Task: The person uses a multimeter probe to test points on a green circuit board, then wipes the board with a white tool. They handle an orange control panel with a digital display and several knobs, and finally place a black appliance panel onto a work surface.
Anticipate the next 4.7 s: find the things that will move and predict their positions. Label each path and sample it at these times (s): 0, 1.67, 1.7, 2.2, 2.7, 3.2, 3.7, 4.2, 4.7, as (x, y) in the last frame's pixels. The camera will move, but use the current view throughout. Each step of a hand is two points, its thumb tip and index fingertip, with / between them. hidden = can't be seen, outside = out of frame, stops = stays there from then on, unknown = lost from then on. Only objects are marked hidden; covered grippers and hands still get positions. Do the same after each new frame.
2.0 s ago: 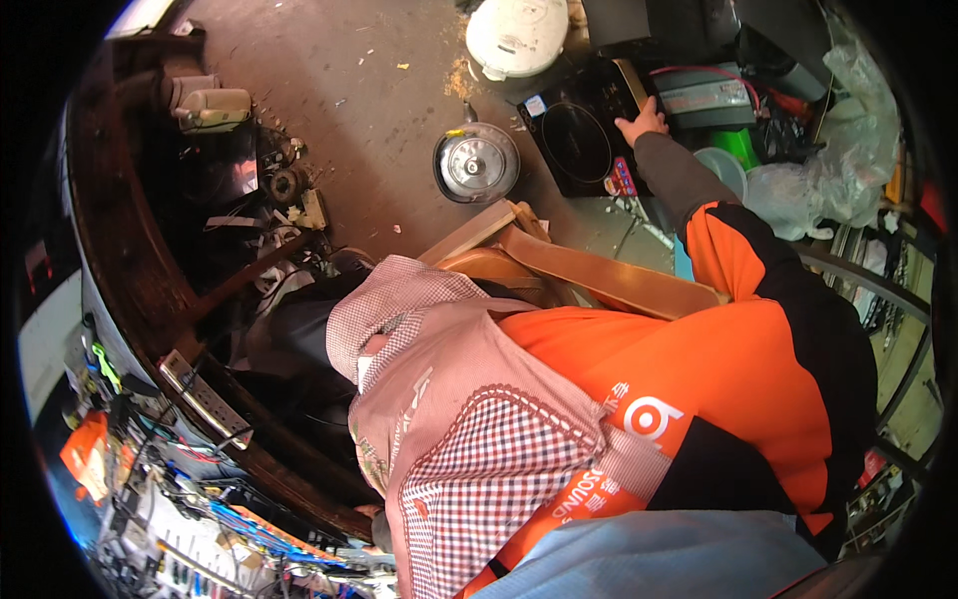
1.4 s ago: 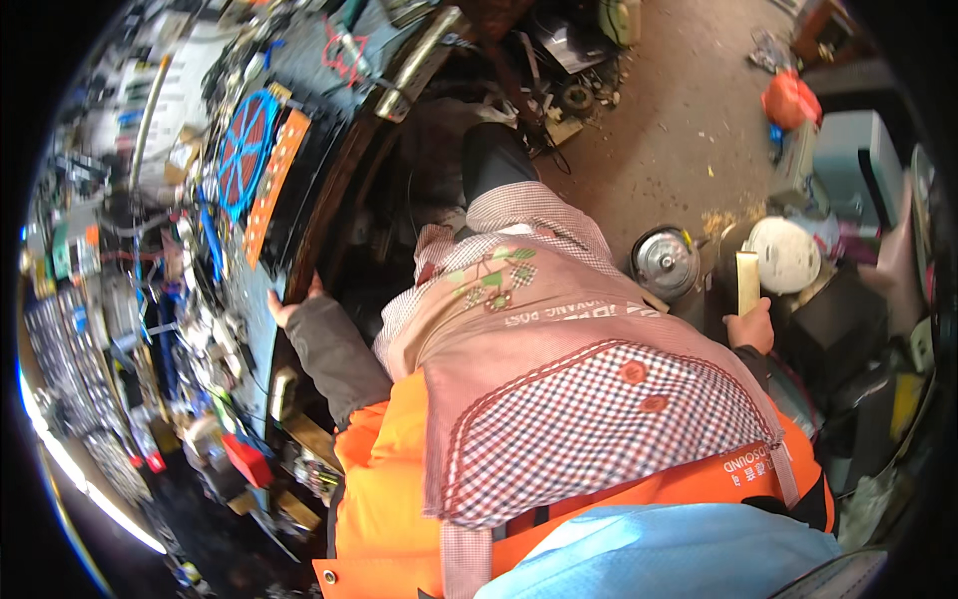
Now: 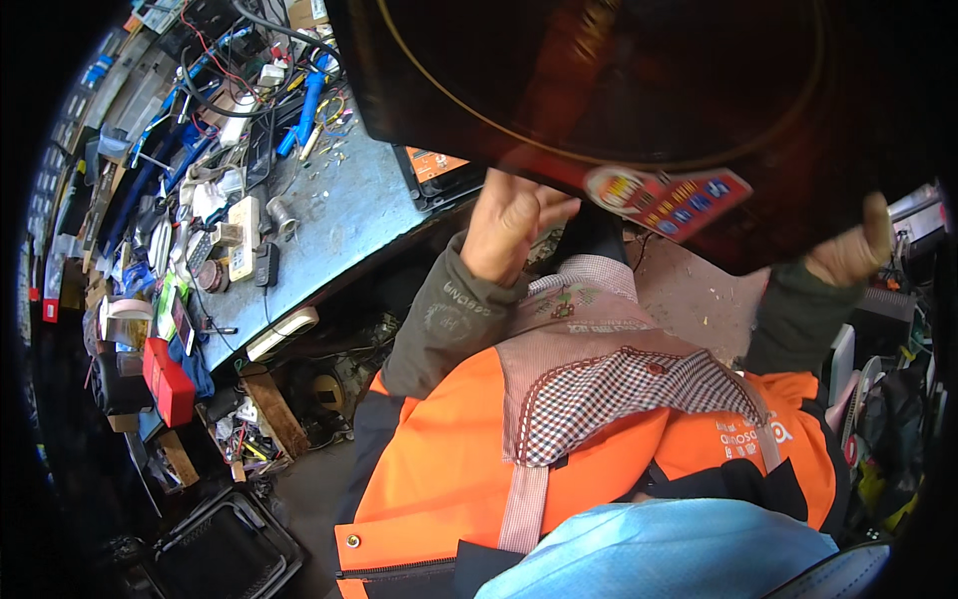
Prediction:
black induction cooktop: (629, 102) (486, 117) (487, 119) (484, 111) (483, 117) (485, 107) (498, 121) stops
black power cord with plug: hidden hidden hidden (529, 231) (529, 231) (529, 231) (533, 231) (502, 247) (515, 287)
left hand: (527, 199)/(538, 161) (360, 73)/(359, 95) (364, 74)/(358, 94) (377, 77)/(389, 94) (371, 83)/(383, 97) (366, 87)/(378, 99) (311, 157)/(326, 163) (447, 327)/(439, 312) (381, 357)/(373, 351)
right hand: (875, 214)/(860, 151) (595, 94)/(587, 91) (595, 93)/(588, 91) (600, 107)/(595, 100) (608, 108)/(601, 102) (599, 105)/(601, 103) (608, 218)/(609, 217) (574, 198)/(561, 202) (662, 189)/(648, 194)

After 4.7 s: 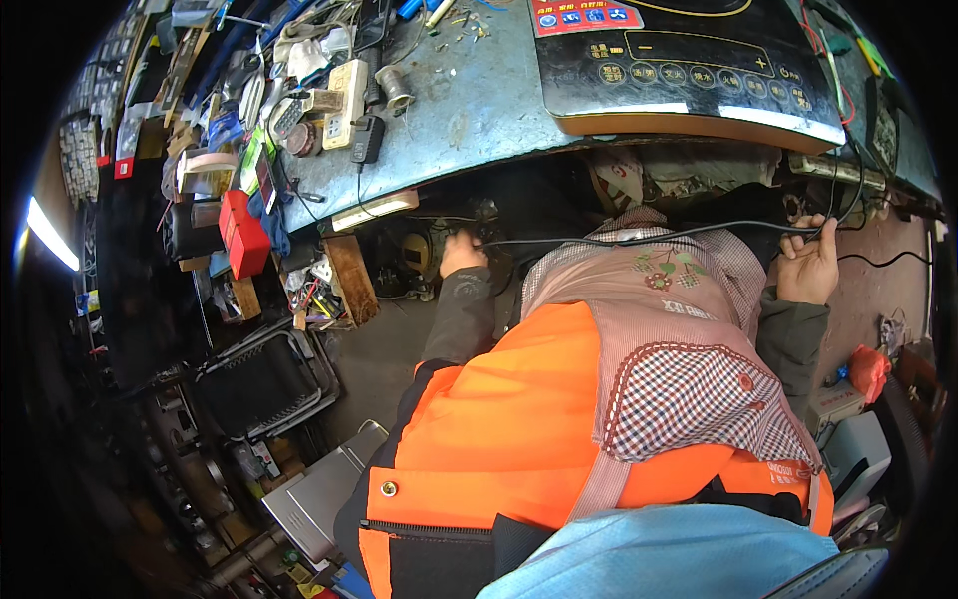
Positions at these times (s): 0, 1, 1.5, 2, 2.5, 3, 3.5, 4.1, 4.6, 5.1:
black power cord with plug: (644, 238) (549, 209) (499, 168) (505, 173) (522, 179) (577, 175) stops
left hand: (479, 244)/(472, 236) (341, 208)/(337, 193) (321, 123)/(307, 115) (330, 120)/(313, 110) (337, 131)/(309, 116) (389, 124)/(397, 133) (370, 116)/(379, 123) (416, 123)/(451, 133) (383, 111)/(403, 111) (395, 124)/(413, 115)
right hand: (831, 225)/(816, 221) (707, 224)/(714, 207) (707, 246)/(711, 236) (711, 243)/(714, 237) (721, 232)/(720, 227) (731, 237)/(733, 235) (727, 233)/(729, 228) (713, 349)/(716, 359) (710, 326)/(707, 334) (718, 322)/(710, 325)

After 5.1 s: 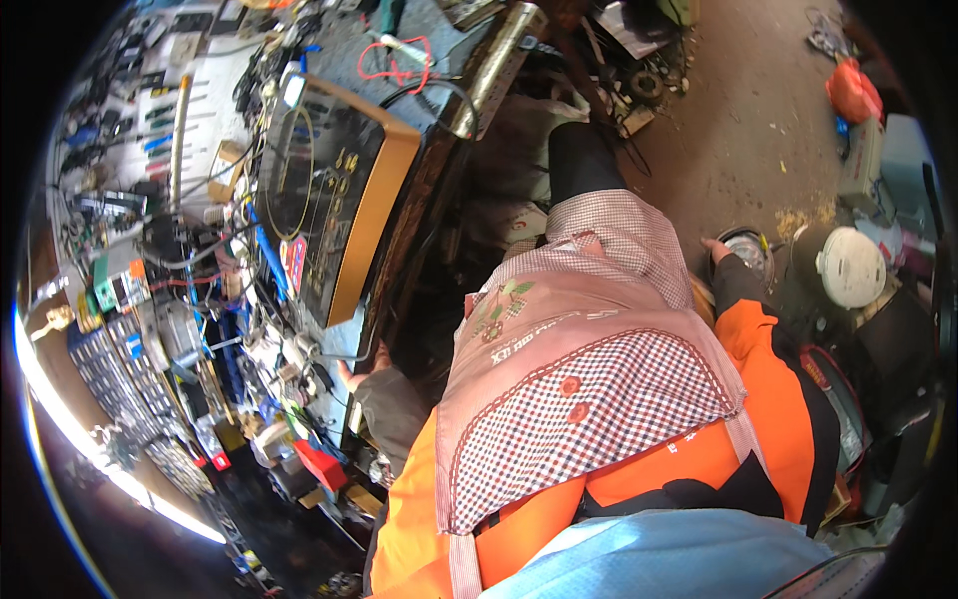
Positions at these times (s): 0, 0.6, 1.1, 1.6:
steel kettle with black handle: (744, 253) (741, 254) (724, 240) (750, 175)
left hand: (334, 350)/(345, 332) (333, 345)/(346, 329) (340, 348)/(349, 332) (429, 327)/(444, 321)
right hand: (704, 234)/(706, 241) (706, 229)/(703, 234) (739, 225)/(737, 227) (855, 223)/(847, 170)

